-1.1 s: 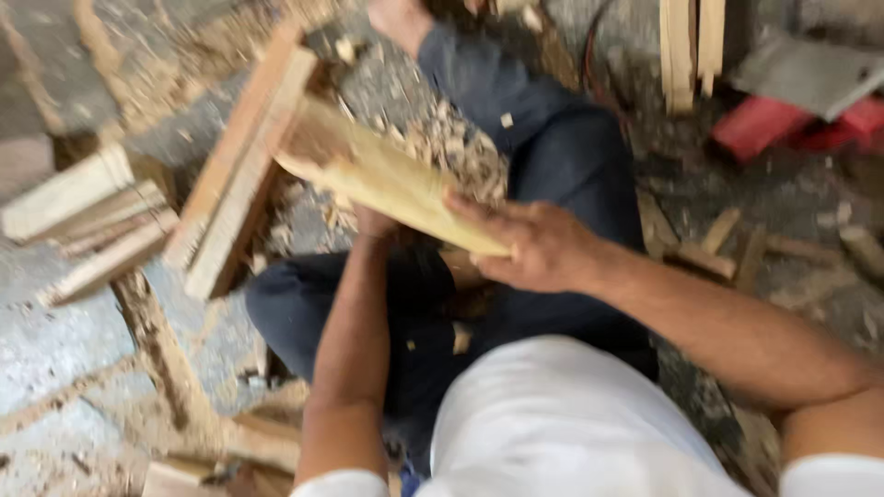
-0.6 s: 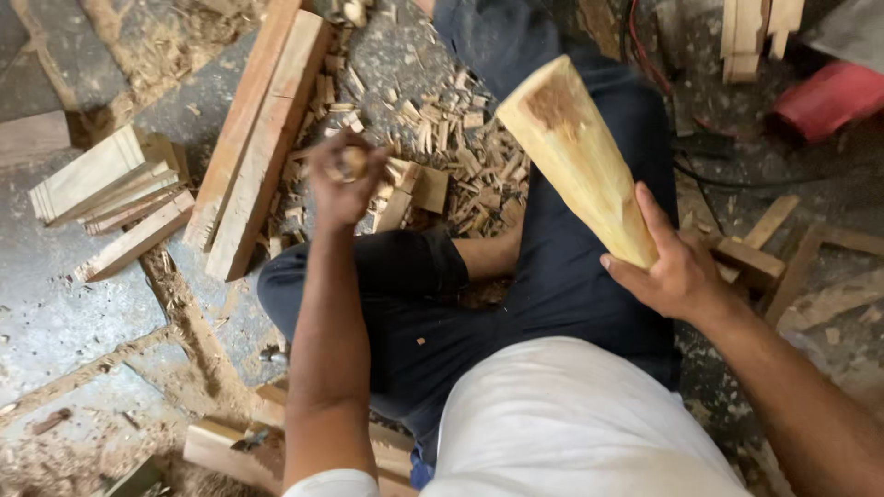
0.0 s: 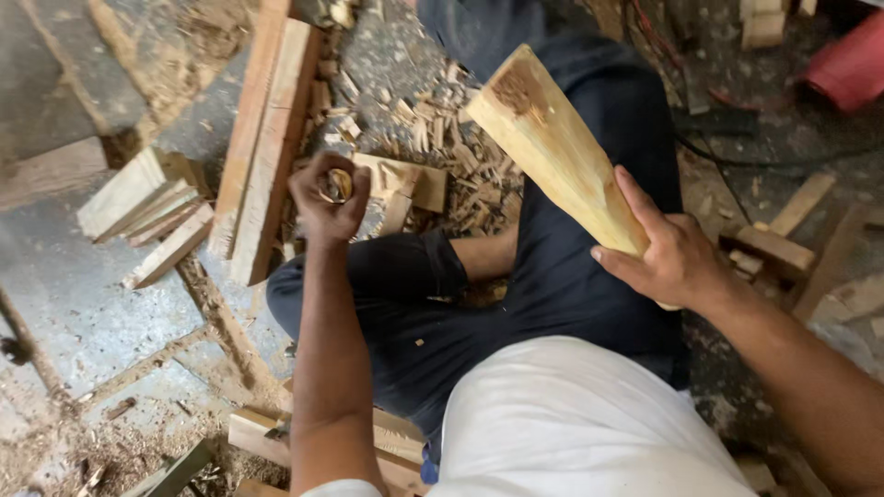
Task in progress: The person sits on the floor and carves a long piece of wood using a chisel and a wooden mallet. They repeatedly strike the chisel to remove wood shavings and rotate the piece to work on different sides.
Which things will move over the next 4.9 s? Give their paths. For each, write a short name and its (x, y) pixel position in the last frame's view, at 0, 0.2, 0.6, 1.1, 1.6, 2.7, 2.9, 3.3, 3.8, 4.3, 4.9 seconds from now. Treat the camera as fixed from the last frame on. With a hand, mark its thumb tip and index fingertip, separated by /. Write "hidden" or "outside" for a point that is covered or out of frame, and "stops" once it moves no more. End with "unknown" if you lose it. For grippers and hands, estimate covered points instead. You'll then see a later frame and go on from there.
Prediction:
pale wooden club mallet: (564, 166) (558, 164) (555, 162) (559, 161) (587, 161) (644, 153) (331, 158) outside (489, 76) (675, 141) (671, 113)
wooden-handled chisel: (336, 185) (320, 179) (310, 239) (308, 241) (322, 167) (369, 141) (382, 137) (409, 129) (420, 141) (349, 128) (357, 119)
partly carved wood piece: (398, 206) (398, 206) (392, 180) (397, 180) (369, 202) hidden hidden hidden hidden hidden hidden
left hand: (356, 172)/(349, 177) (361, 165)/(354, 159) (396, 188)/(372, 194) (400, 206)/(377, 196) (345, 136)/(343, 148) (396, 115)/(389, 131) (412, 112)/(396, 116) (434, 126)/(424, 119) (441, 135)/(426, 123) (379, 103)/(374, 124) (377, 101)/(372, 104)
right hand: (598, 257)/(625, 164) (597, 258)/(622, 166) (588, 257)/(615, 163) (594, 254)/(618, 160) (617, 251)/(640, 154) (558, 222)/outside (428, 233)/(363, 117) (481, 208)/(455, 122) (463, 232)/(451, 116) (660, 232)/(672, 188) (664, 217)/(668, 180)

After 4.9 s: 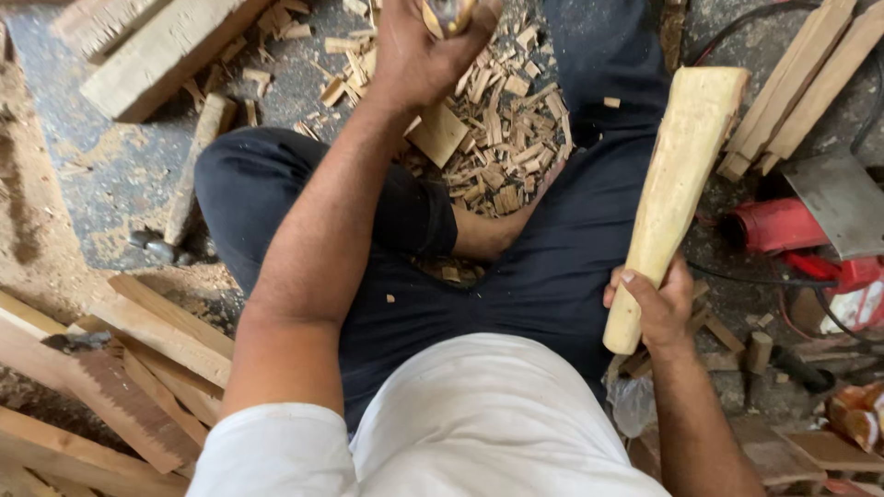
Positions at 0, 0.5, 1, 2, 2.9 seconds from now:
pale wooden club mallet: (677, 196) (856, 308) (657, 96) (599, 86) (615, 197)
wooden-handled chisel: (447, 14) (467, 45) (510, 61) (479, 97) (290, 113)
left hand: (492, 13)/(471, 10) (509, 48)/(486, 49) (541, 61)/(530, 49) (512, 95)/(504, 72) (408, 130)/(388, 111)
right hand: (628, 272)/(639, 244) (789, 306)/(866, 257) (627, 258)/(730, 181) (590, 245)/(675, 169) (588, 277)/(646, 217)

